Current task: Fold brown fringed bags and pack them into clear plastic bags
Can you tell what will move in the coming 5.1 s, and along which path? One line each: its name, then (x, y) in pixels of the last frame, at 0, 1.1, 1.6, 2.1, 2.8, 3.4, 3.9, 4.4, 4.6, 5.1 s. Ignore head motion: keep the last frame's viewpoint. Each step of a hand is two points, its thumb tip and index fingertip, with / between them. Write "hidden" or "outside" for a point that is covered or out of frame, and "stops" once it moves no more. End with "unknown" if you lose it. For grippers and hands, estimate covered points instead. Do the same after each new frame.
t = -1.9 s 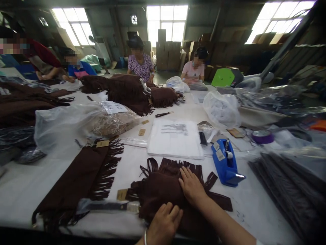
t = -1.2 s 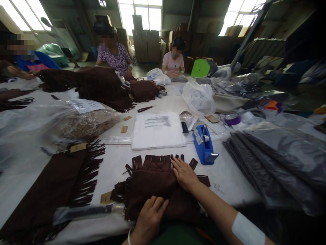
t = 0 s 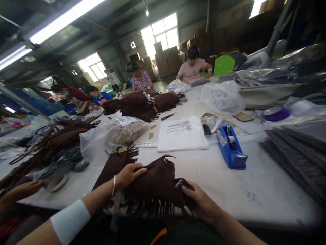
brown fringed bag: (153, 182) (151, 183) (156, 181) (145, 178) (153, 184) (154, 182) (153, 178) (147, 171) (147, 173) (144, 171)
left hand: (146, 169)/(143, 174) (142, 171)/(137, 171) (142, 170)/(137, 169) (139, 168)/(133, 169) (144, 173)/(138, 173) (146, 171)/(140, 172) (146, 168)/(140, 169) (139, 158)/(134, 163) (141, 159)/(135, 165) (137, 158)/(133, 164)
right hand: (181, 187)/(177, 186) (205, 195)/(200, 195) (184, 183)/(172, 175) unknown

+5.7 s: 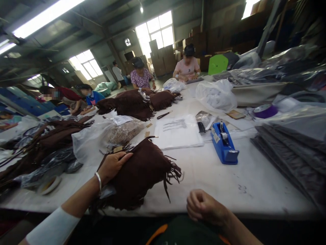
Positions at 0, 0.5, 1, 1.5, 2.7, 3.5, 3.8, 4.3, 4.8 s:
brown fringed bag: (139, 171) (145, 168) (138, 159) (147, 165) (135, 165) (146, 163) (146, 156) (147, 157) (151, 156)
left hand: (132, 154)/(130, 159) (136, 152)/(134, 159) (129, 146)/(129, 152) (137, 147)/(136, 155) (130, 150)/(127, 157) (138, 143)/(138, 152) (138, 141)/(138, 151) (138, 141)/(139, 150) (138, 139)/(141, 148)
right hand: (202, 206)/(200, 207) (169, 180)/(166, 173) (181, 184)/(177, 171) (194, 210)/(190, 206) (228, 198)/(224, 204) (201, 210)/(200, 208) (180, 165)/(176, 157) (203, 191)/(203, 191) (167, 173)/(165, 167)

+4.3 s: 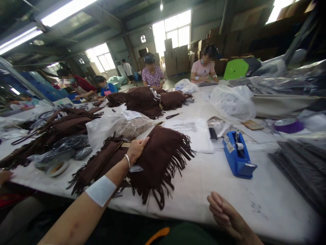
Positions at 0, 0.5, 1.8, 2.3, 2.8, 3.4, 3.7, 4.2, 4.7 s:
brown fringed bag: (158, 157) (163, 156) (155, 149) (158, 160) (156, 147) (150, 138) (154, 137) (152, 136) (145, 132)
left hand: (151, 139)/(149, 148) (151, 137)/(152, 146) (145, 134)/(144, 142) (147, 138)/(148, 146) (140, 130)/(144, 138) (136, 127)/(139, 136) (136, 126)/(141, 133) (133, 125)/(140, 130) (132, 125)/(133, 133)
right hand: (217, 202)/(216, 201) (179, 176)/(176, 169) (205, 201)/(195, 191) (190, 203)/(188, 201) (172, 176)/(170, 164) (194, 186)/(188, 176) (167, 170)/(167, 163) (188, 173)/(185, 162) unknown

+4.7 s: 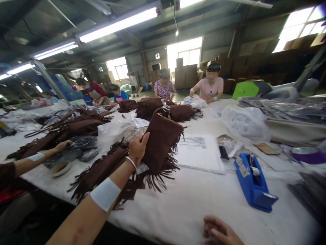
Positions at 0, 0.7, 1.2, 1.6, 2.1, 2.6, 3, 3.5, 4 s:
brown fringed bag: (160, 143) (191, 189) (187, 193) (187, 197) (183, 197) (185, 195) (183, 197) (186, 199) (188, 201)
left hand: (150, 135)/(148, 143) (182, 208)/(186, 202) (153, 202)/(154, 195) (143, 200)/(145, 198) (144, 192)/(144, 196) (134, 192)/(135, 195) (137, 183)/(136, 187) (150, 207)/(154, 196) (157, 229)/(163, 220)

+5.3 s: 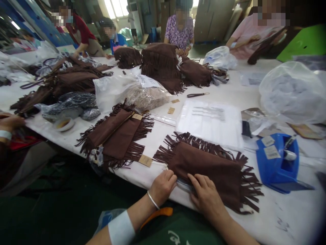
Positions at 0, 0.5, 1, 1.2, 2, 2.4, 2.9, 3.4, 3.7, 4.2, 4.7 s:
brown fringed bag: (206, 170) (204, 171) (210, 176) (211, 178) (215, 187) (217, 185) (220, 184) (228, 183) (239, 187) (245, 185) (290, 194)
left hand: (176, 183)/(177, 182) (162, 168)/(170, 170) (146, 168)/(147, 166) (147, 165)/(147, 163) (146, 200)/(144, 200) (158, 172)/(160, 177) (167, 155)/(180, 156) (185, 162)/(184, 149) (198, 185)/(203, 169) (215, 203)/(232, 197) (218, 199)/(246, 197)
right hand: (195, 192)/(190, 176) (200, 190)/(191, 178) (202, 194)/(192, 182) (202, 195)/(192, 183) (202, 195)/(192, 183) (201, 194)/(192, 183) (203, 197)/(193, 186) (204, 200)/(191, 187) (205, 207)/(196, 191) (270, 238)/(246, 223) (284, 195)/(244, 174)

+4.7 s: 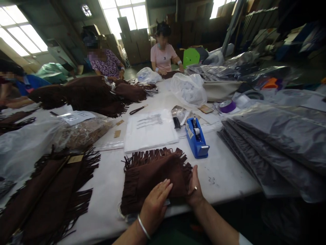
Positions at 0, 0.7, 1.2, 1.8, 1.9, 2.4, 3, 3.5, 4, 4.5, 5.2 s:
brown fringed bag: (155, 178) (131, 178) (130, 172) (129, 154) (124, 154) (125, 176) (121, 160) stops
left hand: (161, 201)/(173, 185) (151, 199)/(158, 201) (121, 164)/(127, 169) (136, 148)/(145, 155) (137, 160)/(146, 160) (141, 208)/(149, 191) (139, 148)/(140, 144) (143, 146)/(142, 146) (140, 139)/(142, 140) (143, 135)/(141, 138) (141, 141)/(142, 141)
right hand: (195, 165)/(173, 164) (171, 182)/(164, 172) (167, 147)/(162, 158) (157, 142)/(152, 155) (153, 153)/(149, 158) (158, 160)/(153, 163) (148, 191)/(140, 178) (151, 161)/(145, 157) (167, 120)/(168, 119) (147, 134)/(148, 139) (159, 136)/(155, 136)

